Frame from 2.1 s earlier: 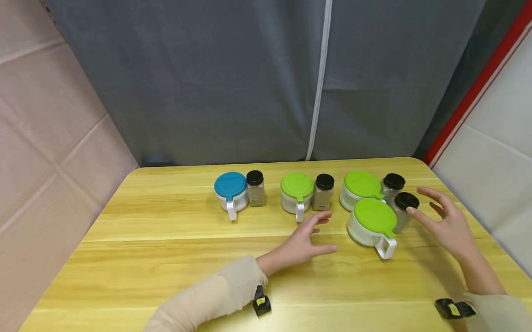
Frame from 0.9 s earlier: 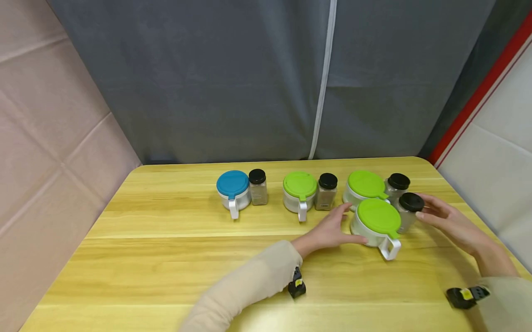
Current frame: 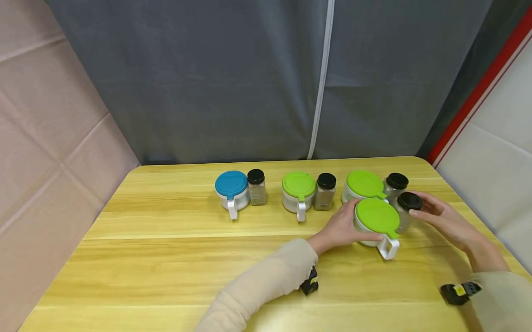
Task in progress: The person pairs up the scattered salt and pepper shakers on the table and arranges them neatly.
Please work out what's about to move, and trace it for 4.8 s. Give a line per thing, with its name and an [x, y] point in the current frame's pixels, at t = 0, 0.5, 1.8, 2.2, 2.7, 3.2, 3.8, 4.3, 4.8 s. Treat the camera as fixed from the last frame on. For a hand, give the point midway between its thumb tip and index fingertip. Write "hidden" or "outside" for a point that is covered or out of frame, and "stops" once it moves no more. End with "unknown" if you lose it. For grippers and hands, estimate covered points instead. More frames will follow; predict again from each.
white seasoning pot with green lid: [375, 223] [375, 223] [370, 229] [367, 234] [355, 238] [345, 242] [326, 246] [307, 250] [290, 253]
glass shaker with black cap: [406, 211] [405, 211] [407, 214] [407, 215] [403, 219] [396, 222] [386, 231] [379, 238] [370, 243]
left hand: [374, 218] [376, 219] [371, 224] [367, 227] [356, 233] [344, 237] [327, 240] [307, 244] [290, 247]
right hand: [411, 203] [410, 203] [416, 204] [416, 203] [410, 207] [405, 212] [393, 220] [386, 228] [376, 232]

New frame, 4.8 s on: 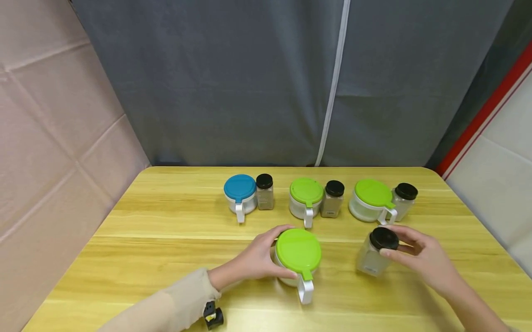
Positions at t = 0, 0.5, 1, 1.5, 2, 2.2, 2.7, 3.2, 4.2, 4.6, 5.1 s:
white seasoning pot with green lid: [298, 257] [285, 258] [278, 257] [269, 257] [261, 255] [256, 254] [249, 255] [243, 252] [236, 244] [233, 242] [231, 240]
glass shaker with black cap: [377, 252] [363, 254] [347, 255] [333, 254] [322, 254] [318, 254] [308, 255] [294, 254] [275, 246] [267, 242] [263, 241]
left hand: [297, 252] [285, 253] [276, 253] [267, 254] [258, 251] [254, 251] [246, 250] [240, 247] [232, 239] [229, 236] [227, 235]
right hand: [385, 240] [370, 244] [354, 244] [338, 243] [326, 243] [322, 243] [310, 244] [295, 244] [273, 238] [266, 234] [259, 232]

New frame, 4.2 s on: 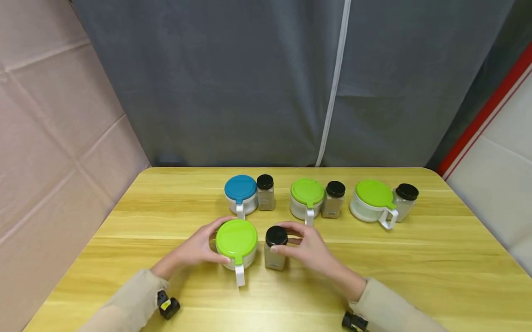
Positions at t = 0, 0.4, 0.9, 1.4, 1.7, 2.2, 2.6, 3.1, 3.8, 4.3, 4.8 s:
glass shaker with black cap: [276, 247] [269, 243] [264, 242] stops
left hand: [233, 240] [230, 237] [228, 236] [227, 235] [227, 235] [226, 233] [222, 216] [235, 213] [260, 217] [277, 223] [296, 231]
right hand: [274, 239] [267, 235] [260, 233] [258, 233] [257, 234] [257, 234] [264, 232] [284, 227] [309, 224] [324, 223] unknown

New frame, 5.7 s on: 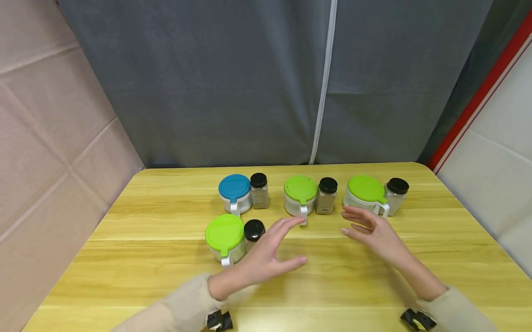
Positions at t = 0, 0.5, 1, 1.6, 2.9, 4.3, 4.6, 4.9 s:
left hand: [307, 239] [313, 245] [318, 246] [326, 247] [342, 241] [360, 231] [363, 228] [363, 223]
right hand: [345, 219] [353, 220] [361, 220] [376, 217] [401, 214] [419, 204] [423, 202] [423, 198]

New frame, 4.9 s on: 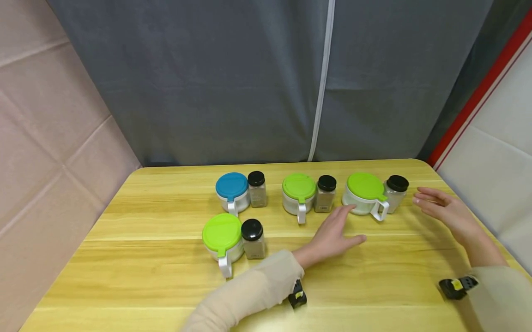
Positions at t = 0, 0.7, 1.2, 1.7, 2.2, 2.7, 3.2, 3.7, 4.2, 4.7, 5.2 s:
white seasoning pot with green lid: [363, 194] [363, 194] [363, 194] [364, 193] [364, 193] [364, 193] [364, 193] [365, 194] [366, 196] [367, 201] [370, 206]
left hand: [362, 221] [360, 207] [359, 194] [359, 188] [359, 188] [363, 187] [365, 187] [367, 188] [368, 190] [369, 195] [373, 201]
right hand: [422, 196] [417, 191] [413, 190] [412, 188] [409, 185] [405, 185] [406, 186] [401, 184] [403, 184] [405, 183] [412, 186]

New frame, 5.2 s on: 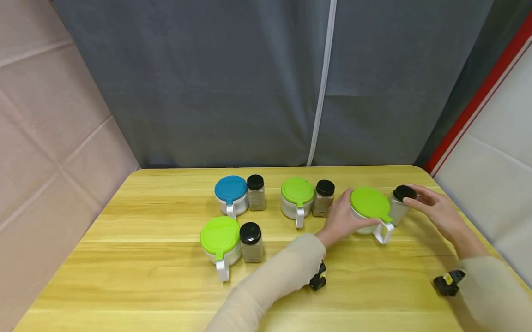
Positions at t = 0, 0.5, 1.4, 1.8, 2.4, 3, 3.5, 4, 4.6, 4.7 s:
white seasoning pot with green lid: [368, 210] [368, 216] [359, 226] [351, 230] [341, 236] [328, 245] [320, 248] [315, 250] [312, 250] [311, 250]
glass shaker with black cap: [401, 205] [401, 208] [397, 215] [392, 220] [384, 225] [371, 235] [362, 240] [355, 243] [346, 246] [345, 246]
left hand: [370, 205] [371, 212] [359, 221] [351, 224] [341, 231] [328, 239] [320, 243] [316, 245] [311, 244] [310, 244]
right hand: [409, 192] [411, 196] [405, 204] [401, 209] [394, 214] [380, 223] [371, 229] [362, 233] [352, 236] [351, 236]

